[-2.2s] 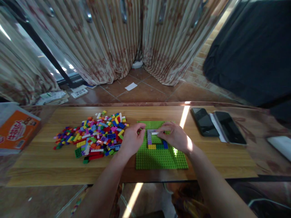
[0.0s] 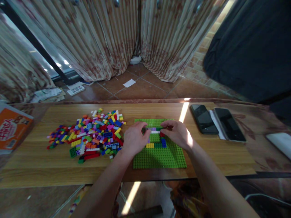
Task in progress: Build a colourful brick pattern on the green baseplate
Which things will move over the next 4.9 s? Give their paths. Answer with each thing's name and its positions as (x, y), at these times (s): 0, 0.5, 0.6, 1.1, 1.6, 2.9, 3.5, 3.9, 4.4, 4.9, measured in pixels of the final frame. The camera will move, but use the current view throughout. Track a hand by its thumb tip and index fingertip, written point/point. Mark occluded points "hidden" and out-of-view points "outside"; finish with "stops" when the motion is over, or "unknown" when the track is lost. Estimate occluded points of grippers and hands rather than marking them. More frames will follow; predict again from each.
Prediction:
dark green brick: hidden hidden hidden hidden hidden (126, 131) (126, 131) (126, 131) (126, 136) (144, 120)
left hand: (148, 130)/(147, 126) (148, 130)/(148, 127) (149, 130)/(149, 129) (148, 131)/(149, 130) (147, 128)/(149, 128) (155, 147)/(160, 124) (158, 148)/(159, 121) (120, 114)/(120, 107) (115, 116)/(116, 111) (128, 122)/(130, 116)
right hand: (162, 130)/(160, 127) (161, 130)/(160, 126) (161, 131)/(160, 126) (161, 131)/(159, 126) (165, 124)/(163, 124) (164, 121)/(161, 122) (162, 123)/(158, 124) (146, 130)/(142, 129) (129, 135)/(121, 134) (145, 126)/(142, 124)

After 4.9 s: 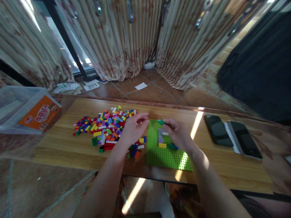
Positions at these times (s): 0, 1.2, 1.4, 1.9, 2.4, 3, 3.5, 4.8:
dark green brick: (161, 122) (166, 138) stops
left hand: (148, 121)/(150, 115) (160, 133)/(164, 130) (160, 134)/(165, 131) (159, 134)/(165, 131) (159, 134)/(165, 129) (159, 134)/(164, 129) (159, 134)/(164, 130) (161, 133)/(162, 131)
right hand: (162, 126)/(159, 125) (171, 138)/(164, 136) (169, 137)/(164, 134) (167, 134)/(165, 137) (170, 134)/(168, 135) (168, 138)/(165, 137) (167, 139)/(166, 138) (166, 140)/(163, 139)

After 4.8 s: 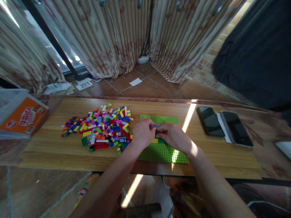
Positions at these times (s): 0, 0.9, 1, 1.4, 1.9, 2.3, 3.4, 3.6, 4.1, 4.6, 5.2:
long light blue brick: hidden hidden hidden hidden hidden hidden (145, 127) (154, 132) (157, 138) (161, 139) (163, 139)
left hand: (153, 128)/(153, 127) (156, 133)/(155, 127) (156, 133)/(155, 127) (136, 115)/(137, 113) (119, 111)/(121, 109) (119, 111)/(122, 110) (148, 126)/(149, 127) (149, 127)/(151, 129) (151, 132)/(154, 133) (154, 135)/(154, 134) (154, 135)/(153, 134)
right hand: (158, 135)/(155, 134) (158, 136)/(154, 132) (158, 134)/(154, 130) (151, 128)/(149, 127) (126, 140)/(122, 138) (124, 139)/(122, 138) (151, 126)/(148, 126) (160, 130)/(159, 131) (163, 138)/(161, 139) (165, 136)/(163, 136) (165, 136)/(165, 137)

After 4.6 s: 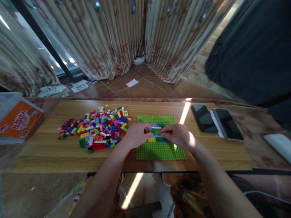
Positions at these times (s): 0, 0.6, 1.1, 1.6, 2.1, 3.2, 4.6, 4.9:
left hand: (152, 134)/(151, 133) (152, 134)/(151, 133) (152, 135)/(151, 133) (152, 133)/(151, 131) (150, 133)/(151, 132) (149, 133)/(151, 132) (150, 128)/(150, 129) (150, 129)/(150, 129)
right hand: (162, 134)/(160, 135) (163, 135)/(162, 136) (163, 135)/(162, 136) (164, 125)/(163, 128) (157, 134)/(155, 135) (157, 133)/(156, 135) (156, 128)/(155, 129) (156, 129)/(156, 129)

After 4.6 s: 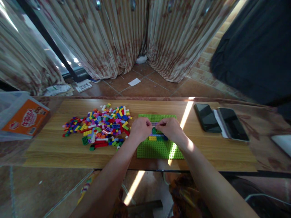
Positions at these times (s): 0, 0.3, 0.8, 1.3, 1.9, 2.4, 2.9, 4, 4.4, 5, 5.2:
dark blue brick: (116, 127) (116, 127) (116, 127) (116, 127) (116, 127) (116, 127) (117, 127) (160, 123) (158, 127) stops
left hand: (151, 127)/(151, 128) (151, 127)/(151, 128) (150, 132)/(151, 130) (150, 131)/(152, 130) (150, 129)/(151, 130) (141, 118)/(144, 119) (116, 131)/(119, 126) (150, 122)/(151, 119) (149, 124)/(151, 123) (151, 128)/(156, 126) (154, 130)/(158, 127)
right hand: (157, 127)/(156, 127) (157, 128)/(157, 128) (157, 132)/(157, 132) (156, 129)/(156, 131) (156, 129)/(156, 129) (157, 121)/(157, 123) (164, 113)/(165, 115) (160, 127)/(159, 122) (159, 132)/(157, 126) (164, 124)/(163, 125) (163, 126)/(162, 127)

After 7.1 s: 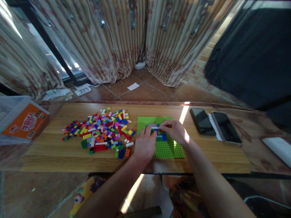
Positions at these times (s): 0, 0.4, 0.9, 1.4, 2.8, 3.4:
orange brick: (128, 153) (128, 153) (128, 153) (128, 153) (153, 130) (161, 131)
left hand: (153, 137)/(156, 135) (153, 138)/(156, 132) (160, 143)/(158, 136) (160, 143)/(159, 138) (120, 115)/(123, 116) (134, 118)/(138, 120)
right hand: (159, 127)/(159, 129) (160, 126)/(160, 128) (160, 127)/(160, 128) (159, 123)/(159, 124) (152, 133)/(151, 130) (161, 133)/(159, 131)

